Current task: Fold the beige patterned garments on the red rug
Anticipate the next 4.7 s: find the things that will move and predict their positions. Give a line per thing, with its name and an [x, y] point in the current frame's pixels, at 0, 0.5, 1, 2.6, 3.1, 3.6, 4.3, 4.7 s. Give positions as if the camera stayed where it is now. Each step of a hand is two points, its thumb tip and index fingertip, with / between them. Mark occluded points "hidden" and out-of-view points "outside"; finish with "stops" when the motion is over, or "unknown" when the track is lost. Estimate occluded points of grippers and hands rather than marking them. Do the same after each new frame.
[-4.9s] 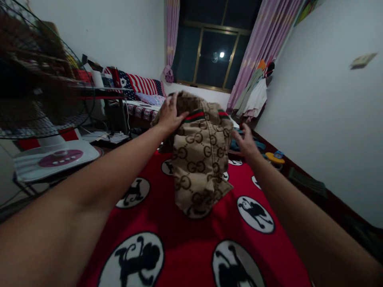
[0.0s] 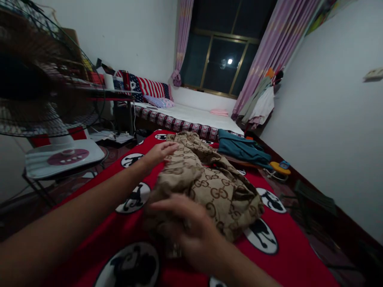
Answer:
beige patterned jacket with red and green stripe: [206, 183] [198, 191] [194, 182] hidden [181, 179] [184, 205] [190, 203] [190, 201]
left hand: [182, 146]/[181, 147] [179, 186]/[177, 161] [161, 159]/[167, 149] unknown
right hand: [171, 225]/[157, 213] [225, 182]/[238, 170] [246, 187]/[247, 180] [225, 224]/[217, 198] [216, 187]/[209, 180] [243, 245]/[221, 223] [236, 182]/[237, 175] [242, 169]/[241, 165]

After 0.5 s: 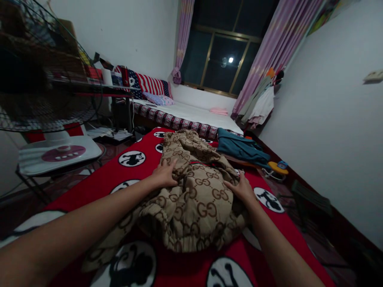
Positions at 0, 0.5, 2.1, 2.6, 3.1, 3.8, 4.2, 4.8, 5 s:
beige patterned jacket with red and green stripe: [197, 190] [193, 180] hidden [180, 177] [183, 204] [189, 201] [190, 199] [187, 198] [187, 197]
left hand: [178, 184]/[177, 159] [160, 157]/[166, 147] unknown
right hand: [225, 180]/[237, 169] [245, 186]/[247, 179] [225, 222]/[216, 197] [216, 186]/[209, 178] [243, 244]/[221, 222] [235, 181]/[236, 174] [241, 168]/[240, 164] [215, 168]/[217, 165] [217, 159]/[217, 154]

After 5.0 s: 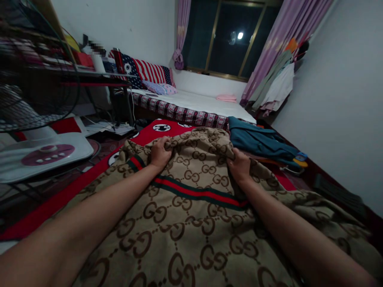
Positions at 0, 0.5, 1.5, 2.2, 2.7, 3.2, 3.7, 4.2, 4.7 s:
beige patterned jacket with red and green stripe: [191, 203] [184, 199] [188, 213] [187, 211] [190, 212] [190, 212] [190, 212] [185, 207] [207, 219]
left hand: [171, 144]/[171, 140] [177, 161]/[176, 150] [96, 269]/[136, 250] outside/[129, 275] [154, 266]/[147, 268] [203, 193]/[203, 175] [149, 155]/[160, 146] [89, 119]/[79, 123] [226, 204]/[245, 207]
right hand: [228, 156]/[229, 149] [221, 163]/[224, 146] outside outside outside/[270, 258] [223, 184]/[221, 178] [207, 181]/[204, 174] [203, 188]/[194, 187] [193, 197]/[188, 195]

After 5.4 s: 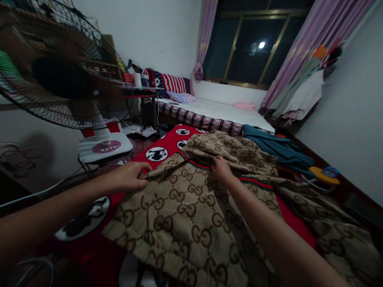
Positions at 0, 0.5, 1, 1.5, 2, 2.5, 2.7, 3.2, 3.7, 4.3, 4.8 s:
beige patterned jacket with red and green stripe: [206, 195] [221, 189] [221, 186] [218, 182] [220, 178] [218, 181] [219, 180] [227, 188] [225, 180] [230, 178] [225, 181]
left hand: [146, 181]/[151, 176] [215, 238]/[217, 232] [208, 169]/[205, 159] [209, 170]/[206, 161] [210, 170]/[206, 160] [209, 170]/[204, 159] [209, 170]/[204, 159] [208, 170]/[207, 160] [208, 169]/[207, 162] [188, 151]/[190, 150] [205, 150]/[206, 144]
right hand: [214, 165]/[212, 161] [225, 162]/[230, 157] [242, 166]/[241, 160] [222, 142]/[223, 139] [221, 146]/[221, 146] [204, 149]/[204, 147] [227, 147]/[225, 144] [270, 160]/[274, 160] [300, 85]/[295, 82] [194, 184]/[192, 176] [185, 196]/[187, 178]

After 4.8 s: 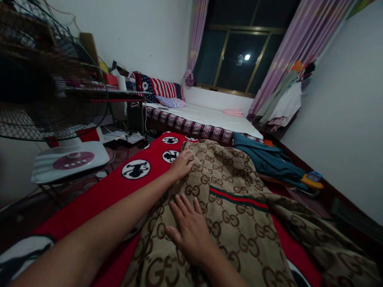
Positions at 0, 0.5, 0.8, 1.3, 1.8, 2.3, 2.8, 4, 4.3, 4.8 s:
beige patterned jacket with red and green stripe: [215, 203] [215, 203] [215, 203] [215, 203] [204, 226] [203, 227] [202, 224] [205, 211] [206, 217] [208, 217]
left hand: [193, 163]/[194, 156] [203, 161]/[196, 153] [200, 163]/[197, 156] [182, 217]/[189, 195] outside [188, 234]/[187, 235] [188, 174]/[187, 173] [187, 179]/[191, 172] [195, 186]/[194, 173] [195, 187]/[194, 174]
right hand: [165, 229]/[170, 202] [166, 231]/[170, 202] [167, 228]/[170, 204] [201, 202]/[197, 196] [210, 199]/[208, 193] [206, 199]/[205, 194] [200, 203]/[197, 196] [210, 175]/[207, 174] [213, 186]/[207, 176] outside

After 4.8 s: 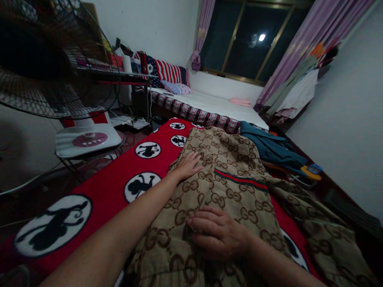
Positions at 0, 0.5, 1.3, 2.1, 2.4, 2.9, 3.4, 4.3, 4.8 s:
beige patterned jacket with red and green stripe: [214, 191] [222, 187] [222, 187] [222, 187] [222, 187] [222, 187] [215, 197] [211, 198] [209, 202]
left hand: [203, 168]/[201, 157] [204, 170]/[202, 158] [198, 157]/[201, 150] [209, 153]/[205, 150] [204, 169]/[206, 159] [204, 171]/[205, 160] [204, 169]/[206, 161] [206, 173]/[212, 164] [200, 167]/[208, 159]
right hand: [201, 250]/[191, 239] [205, 243]/[207, 242] [197, 177]/[202, 164] [199, 177]/[205, 165] [204, 177]/[204, 167] [268, 193]/[265, 178] [337, 202]/[338, 201] [277, 242]/[281, 223] [269, 258]/[271, 226]

